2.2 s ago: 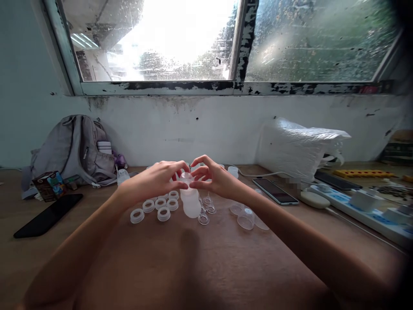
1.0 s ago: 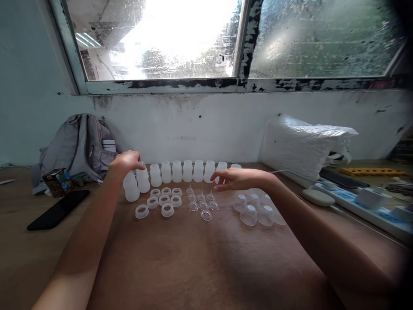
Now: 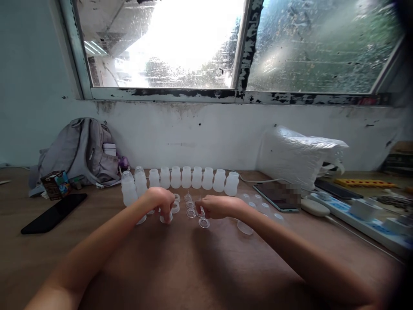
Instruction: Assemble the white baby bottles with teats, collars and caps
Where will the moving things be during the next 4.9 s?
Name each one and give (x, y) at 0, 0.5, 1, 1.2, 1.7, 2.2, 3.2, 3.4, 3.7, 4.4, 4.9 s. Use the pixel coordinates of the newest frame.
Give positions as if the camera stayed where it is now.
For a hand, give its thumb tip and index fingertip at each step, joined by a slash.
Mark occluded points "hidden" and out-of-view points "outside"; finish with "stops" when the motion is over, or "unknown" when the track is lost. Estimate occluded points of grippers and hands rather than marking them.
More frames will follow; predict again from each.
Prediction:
white screw collar: (166, 217) (173, 217) (188, 189) (189, 177) (193, 184) (193, 183) (197, 188) hidden hidden hidden (189, 178)
clear silicone teat: (204, 221) (200, 224) (193, 200) (193, 187) (194, 184) (194, 184) hidden hidden hidden hidden (193, 178)
left hand: (169, 227)/(166, 218) (172, 227)/(172, 220) (187, 197)/(185, 195) (190, 186)/(189, 171) (195, 193)/(195, 178) (194, 192)/(195, 178) (200, 189)/(199, 183) (197, 190)/(195, 186) (196, 192)/(194, 192) (204, 195)/(205, 182) (192, 183)/(194, 172)
right hand: (210, 214)/(201, 216) (208, 222)/(196, 220) (197, 210)/(195, 201) (195, 191)/(195, 184) (198, 188)/(195, 179) (199, 183)/(196, 176) (197, 188)/(203, 187) (195, 189)/(204, 189) (196, 190)/(205, 190) (200, 187)/(201, 185) (201, 174)/(200, 178)

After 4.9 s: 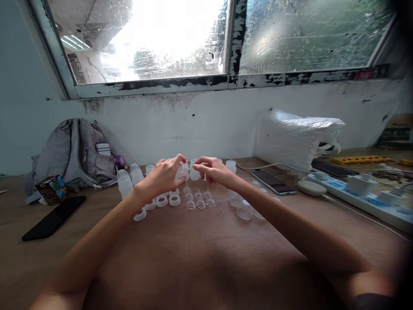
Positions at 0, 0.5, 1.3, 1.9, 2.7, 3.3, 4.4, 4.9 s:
white screw collar: (183, 171) (182, 172) (198, 173) (223, 172) (202, 158) (196, 165) (196, 175) (196, 178)
clear silicone teat: (186, 171) (188, 171) (204, 169) (228, 166) (209, 154) (203, 159) (203, 171) (203, 174)
white baby bottle body: (150, 170) (150, 174) (151, 177) (152, 179) (190, 177) (183, 183) stops
left hand: (186, 176)/(187, 164) (183, 174)/(184, 166) (153, 164)/(150, 163) (155, 170)/(153, 169) (193, 177)/(189, 156) (193, 166)/(202, 163) (193, 191)/(198, 163) (193, 196)/(199, 164)
right hand: (193, 166)/(194, 170) (194, 172)/(195, 174) (207, 168)/(211, 170) (232, 164)/(238, 167) (217, 151)/(215, 153) (209, 157)/(208, 159) (207, 167)/(216, 176) (207, 171)/(215, 179)

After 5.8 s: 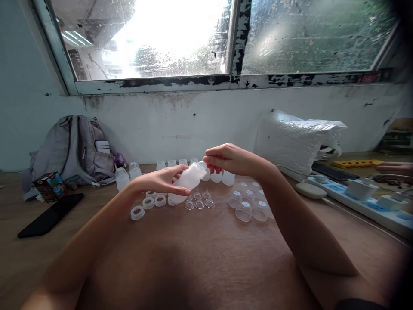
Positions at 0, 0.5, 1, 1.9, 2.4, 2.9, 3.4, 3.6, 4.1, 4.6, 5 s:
white screw collar: (198, 170) (202, 171) (197, 193) (192, 221) (187, 216) (188, 222) (186, 221) (186, 222) (191, 231) (193, 237) (197, 215)
clear silicone teat: (203, 164) (209, 167) (206, 187) (200, 220) (195, 215) (197, 222) (194, 220) (195, 222) (200, 231) (201, 238) (201, 208)
white baby bottle body: (185, 185) (186, 177) (183, 191) (177, 222) (173, 220) (170, 223) (168, 223) (168, 223) (171, 230) (172, 234) (186, 233)
clear bottle cap: (234, 199) (234, 199) (234, 198) (234, 196) (208, 204) (207, 206) (204, 219) (206, 220) (201, 231) (202, 238) (200, 208)
left hand: (190, 193)/(196, 177) (187, 194)/(187, 186) (178, 204)/(178, 195) (183, 235)/(183, 213) (180, 231)/(179, 208) (174, 211)/(172, 215) (166, 196)/(166, 217) (167, 196)/(166, 217) (168, 199)/(169, 224) (167, 204)/(169, 227) (183, 223)/(185, 221)
right hand: (204, 161)/(214, 172) (205, 182)/(193, 162) (195, 203)/(195, 188) (232, 196)/(231, 193) (216, 209)/(211, 198) (215, 213)/(209, 200) (214, 219)/(208, 213) (214, 218)/(208, 212) (207, 236)/(203, 225) (204, 244)/(206, 240) (205, 210)/(197, 196)

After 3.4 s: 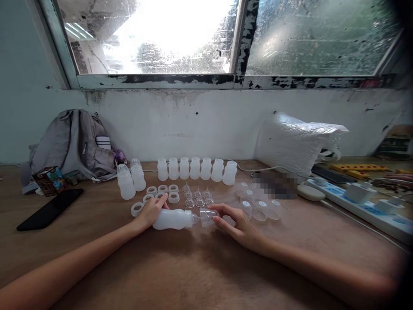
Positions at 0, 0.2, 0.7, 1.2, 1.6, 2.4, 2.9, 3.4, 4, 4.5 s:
white screw collar: (188, 219) (188, 220) (193, 228) (195, 234) (201, 212) (191, 208) (164, 157) (150, 164) stops
clear silicone teat: (196, 218) (197, 220) (202, 228) (203, 235) (204, 206) (190, 199) hidden hidden hidden (147, 157)
white baby bottle body: (170, 220) (170, 220) (173, 227) (175, 231) (189, 229) (190, 226) (165, 168) (151, 173) stops
clear bottle cap: (208, 217) (209, 217) (204, 228) (205, 235) (204, 206) (190, 201) (163, 151) (150, 159) stops
left hand: (168, 194)/(167, 214) (169, 193)/(168, 214) (171, 196)/(171, 221) (170, 201)/(171, 224) (187, 220)/(187, 218) (194, 218)/(194, 185) (168, 152)/(164, 148) (154, 161)/(151, 157) (158, 159)/(152, 153) (151, 207)/(150, 200)
right hand: (216, 217)/(210, 211) (217, 216)/(210, 210) (210, 233)/(205, 223) (206, 241)/(208, 237) (209, 207)/(201, 194) (199, 236)/(192, 222) (201, 235)/(194, 222) (202, 236)/(193, 224) (203, 236)/(194, 224) (197, 224)/(189, 215)

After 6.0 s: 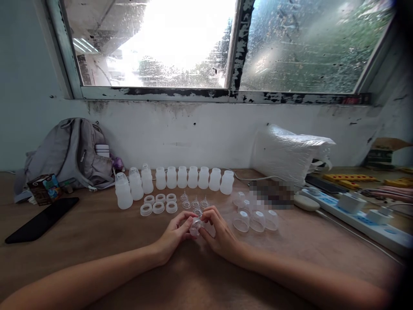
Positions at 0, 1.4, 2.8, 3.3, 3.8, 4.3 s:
white screw collar: (194, 227) (200, 229) (188, 224) (190, 227) (186, 237) (201, 231)
clear silicone teat: (197, 224) (201, 228) (195, 222) (195, 226) (193, 238) (208, 228)
left hand: (193, 217)/(198, 218) (198, 226)/(200, 228) (188, 223)/(193, 218) (194, 216)/(194, 225) (192, 238)/(191, 237) (165, 176)/(162, 171)
right hand: (203, 227)/(202, 223) (201, 226)/(207, 233) (198, 220)/(198, 224) (197, 224)/(199, 232) (197, 241)/(203, 249) (211, 228)/(217, 238)

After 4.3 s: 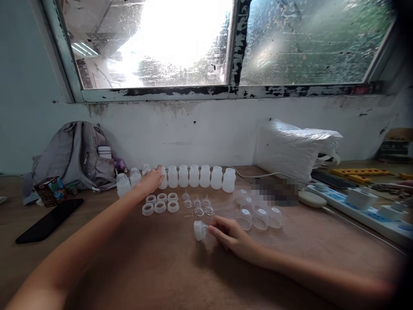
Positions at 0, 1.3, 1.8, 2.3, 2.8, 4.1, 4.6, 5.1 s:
white screw collar: (199, 230) (205, 214) (204, 220) (204, 225) (203, 227) (216, 260) (211, 239) (201, 223)
clear silicone teat: (206, 227) (212, 212) (211, 217) (212, 224) (211, 227) hidden (221, 240) (209, 222)
white baby bottle body: (163, 178) (178, 221) (184, 225) (185, 227) (183, 229) (197, 258) (191, 239) (184, 225)
clear bottle cap: (244, 219) (244, 219) (244, 219) (244, 219) (244, 219) (244, 219) (244, 219) (215, 213)
left hand: (165, 175)/(162, 171) (182, 233)/(183, 210) (185, 234)/(189, 216) (186, 237)/(191, 219) (186, 240)/(190, 219) (189, 270)/(205, 247) (190, 252)/(198, 230) (187, 232)/(190, 216)
right hand: (210, 227)/(216, 237) (216, 214)/(215, 219) (214, 217)/(213, 220) (216, 215)/(221, 232) (215, 220)/(222, 238) (211, 279)/(214, 258) (252, 223)/(239, 216) (224, 211)/(221, 209)

